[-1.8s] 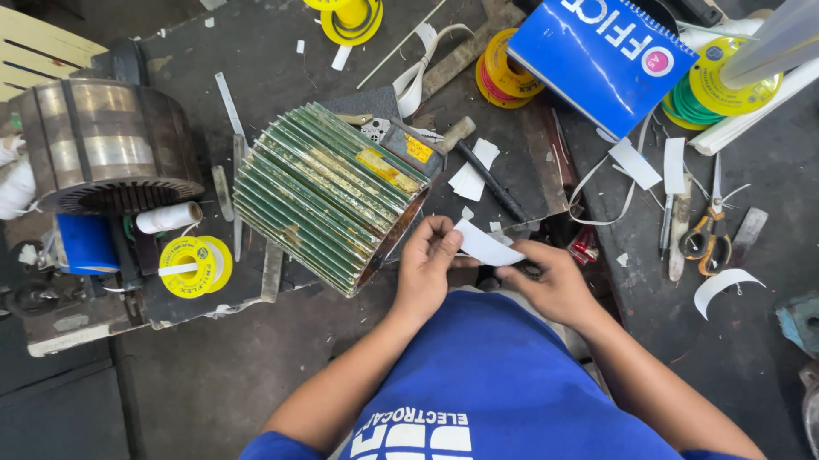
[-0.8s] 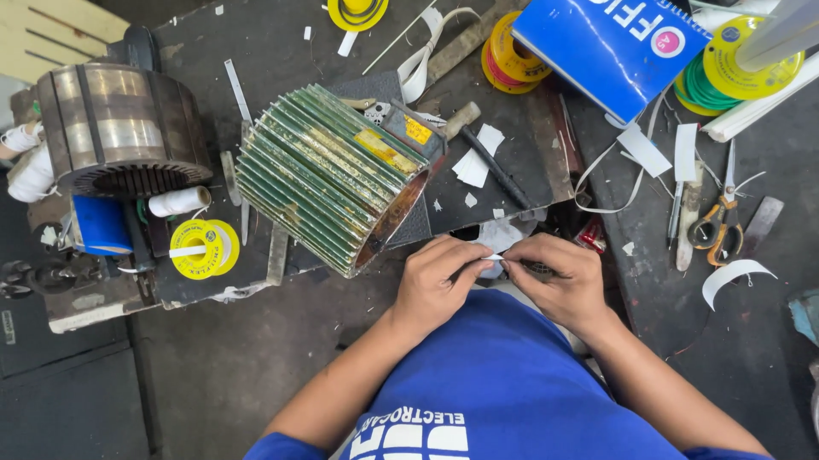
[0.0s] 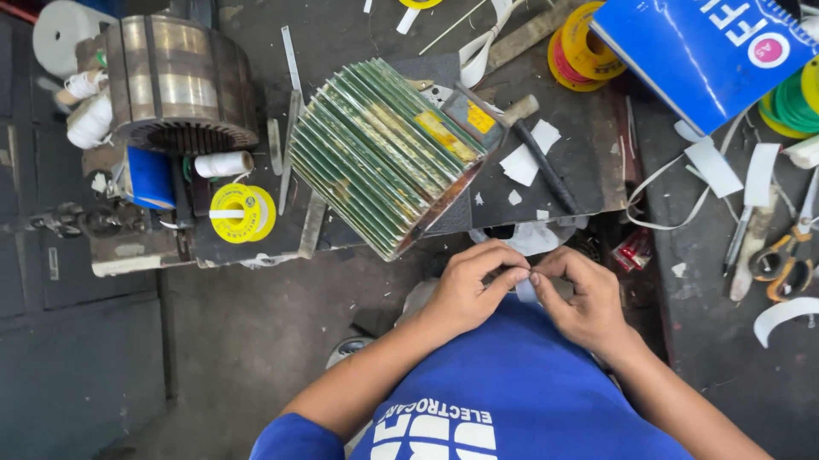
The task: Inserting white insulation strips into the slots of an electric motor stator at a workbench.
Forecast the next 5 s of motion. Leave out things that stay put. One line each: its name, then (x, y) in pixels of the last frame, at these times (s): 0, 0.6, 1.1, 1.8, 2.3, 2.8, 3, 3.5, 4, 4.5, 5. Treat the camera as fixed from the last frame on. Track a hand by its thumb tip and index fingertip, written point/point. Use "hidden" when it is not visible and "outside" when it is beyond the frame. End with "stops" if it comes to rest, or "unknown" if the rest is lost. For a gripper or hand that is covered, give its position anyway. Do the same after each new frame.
white insulation strip: (527, 284) (444, 318) (456, 316) (458, 308) (456, 302) (458, 297) (458, 296) (470, 299) (480, 303) (486, 292) (479, 311)
flat grey metal bar: (312, 224) (312, 224) (313, 216) (425, 309) (442, 299) (444, 294) (442, 294) (449, 295) (421, 291) (298, 205) (303, 227)
left hand: (523, 265)/(528, 267) (446, 310)/(430, 307) (320, 230)/(299, 217) (402, 317)/(420, 300) (434, 303)/(439, 285) (436, 294)/(435, 282) (434, 295)/(432, 282) (439, 300)/(437, 285) (394, 300)/(395, 289) (300, 215)/(286, 196) (477, 314)/(479, 311)
right hand: (532, 271)/(535, 275) (451, 314)/(455, 317) (465, 314)/(470, 320) (439, 312)/(444, 297) (461, 308)/(460, 300) (463, 299)/(458, 287) (461, 301)/(463, 297) (474, 301)/(480, 307) (467, 299)/(483, 315) (481, 292)/(488, 267) (485, 313)/(479, 309)

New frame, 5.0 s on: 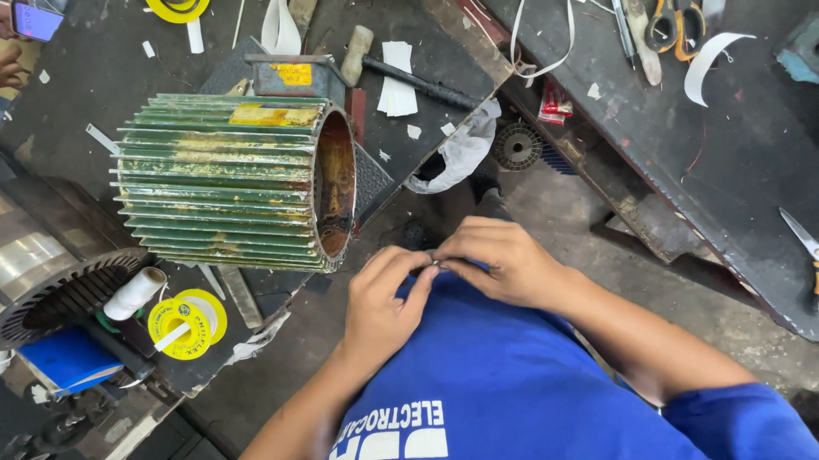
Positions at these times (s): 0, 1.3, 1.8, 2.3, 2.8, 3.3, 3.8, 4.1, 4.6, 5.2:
green finned motor stator: (234, 181) hidden hidden (228, 197) (228, 185) (239, 193) (237, 188) (233, 189) (230, 190) (236, 196)
white insulation strip: (435, 262) (314, 217) (328, 212) (341, 206) (343, 205) (344, 204) (351, 203) hidden hidden hidden
right hand: (442, 259)/(433, 260) (326, 206)/(325, 202) (324, 200)/(313, 195) (324, 211)/(315, 202) (323, 212)/(311, 192) (332, 210)/(325, 210) (353, 206)/(356, 206) (355, 205)/(365, 196) (346, 220)/(350, 210) (349, 212)/(372, 198)

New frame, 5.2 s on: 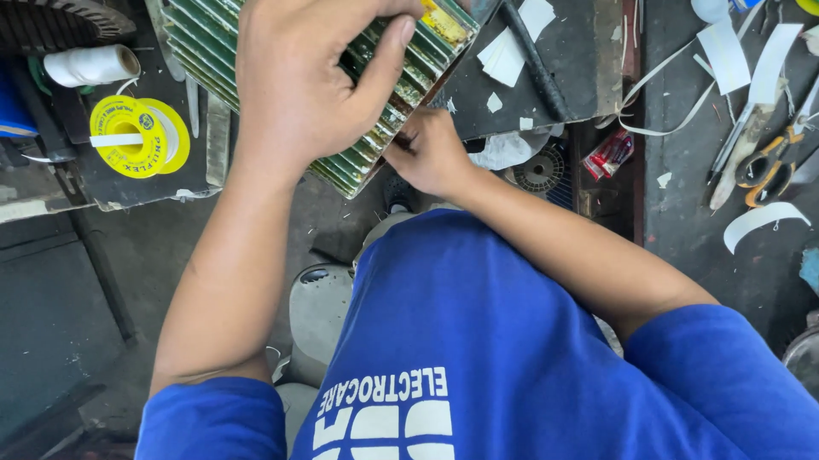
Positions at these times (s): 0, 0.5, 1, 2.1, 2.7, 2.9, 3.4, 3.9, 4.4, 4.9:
green finned motor stator: (314, 57) (323, 54) (325, 48) (328, 41) (339, 35) (339, 33) (336, 37) (340, 33) (331, 38) (326, 65)
left hand: (401, 17)/(412, 13) (408, 11)/(414, 15) outside/(417, 10) outside/(417, 10) outside/(422, 11) outside/(419, 8) outside/(414, 13) outside/(419, 5) outside/(409, 8) (394, 29)/(390, 30)
right hand: (392, 143)/(427, 146) (400, 139)/(424, 147) (403, 137)/(414, 145) (393, 135)/(418, 148) (388, 136)/(410, 132) (392, 127)/(393, 128) (382, 131)/(382, 135) (379, 124)/(370, 114) (386, 129)/(418, 134) (441, 123)/(439, 119)

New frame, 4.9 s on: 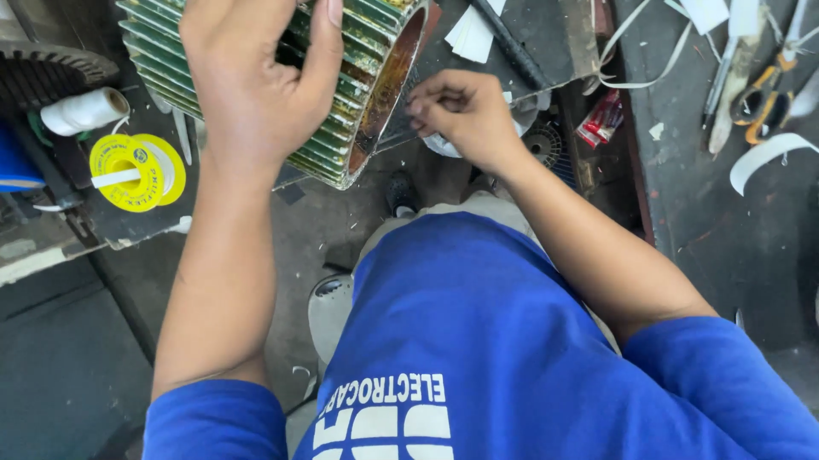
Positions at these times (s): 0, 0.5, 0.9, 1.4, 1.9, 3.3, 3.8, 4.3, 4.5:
green finned motor stator: (282, 57) (272, 57) (290, 85) (314, 122) (305, 107) (305, 107) (291, 96) (277, 85) (272, 81)
white insulation strip: hidden hidden hidden hidden hidden hidden hidden (495, 65) (476, 137)
left hand: (327, 1)/(329, 6) (363, 126)/(338, 55) (295, 152)/(313, 83) (285, 165)/(224, 155) (366, 193)/(332, 155) (311, 208)/(307, 179) unknown
right hand: (414, 106)/(412, 102) (450, 143)/(450, 125) (535, 211)/(537, 196) (622, 251)/(620, 242) (469, 240)/(459, 218) (434, 153)/(430, 153) (495, 70)/(491, 72) (510, 65)/(504, 59) (497, 114)/(499, 85)

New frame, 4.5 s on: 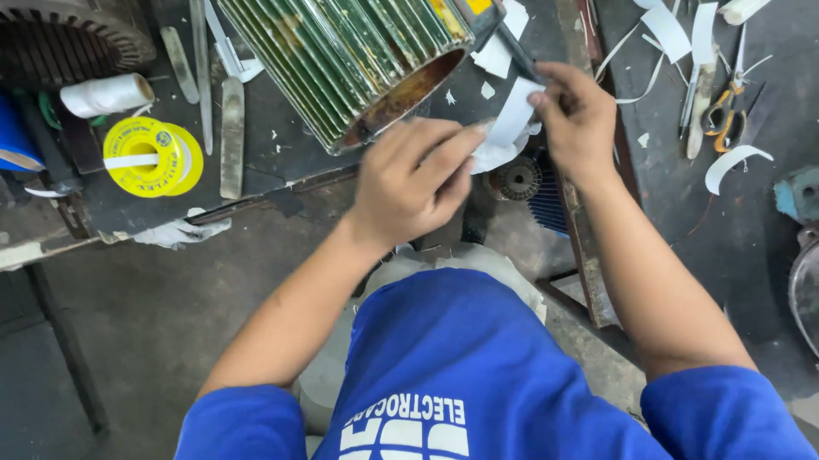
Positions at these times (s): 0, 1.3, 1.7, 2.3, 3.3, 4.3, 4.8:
white insulation strip: (512, 115) (488, 181) (474, 176) (458, 198) (497, 196) (428, 195) (411, 193)
left hand: (470, 152)/(481, 136) (464, 175)/(454, 142) (475, 169)/(476, 151) (460, 185)/(457, 184) (488, 187)/(492, 185) (413, 191)/(415, 188) (396, 183)/(397, 180)
right hand: (532, 94)/(537, 67) (505, 160)/(498, 136) (489, 168)/(492, 156) (470, 187)/(468, 187) (497, 187)/(494, 180) (429, 187)/(423, 178) (410, 183)/(403, 171)

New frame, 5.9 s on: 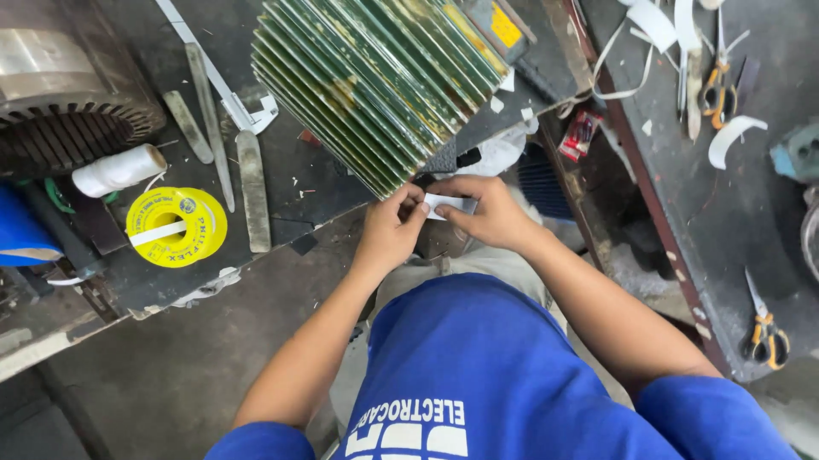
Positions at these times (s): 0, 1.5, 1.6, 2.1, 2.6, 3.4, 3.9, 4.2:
white insulation strip: (444, 206) (495, 198) (497, 198) (501, 195) (511, 206) (438, 156) hidden hidden
left hand: (427, 202)/(427, 199) (474, 189)/(500, 192) (470, 189)/(497, 193) (474, 193)/(489, 200) (465, 204)/(496, 204) (462, 5)/(464, 7) (471, 15)/(471, 18) (463, 13)/(472, 17)
right hand: (439, 205)/(429, 184) (482, 212)/(477, 181) (480, 215)/(475, 184) (484, 212)/(477, 186) (492, 212)/(492, 201) (432, 148)/(431, 149) (410, 139)/(420, 128) (418, 150)/(429, 151)

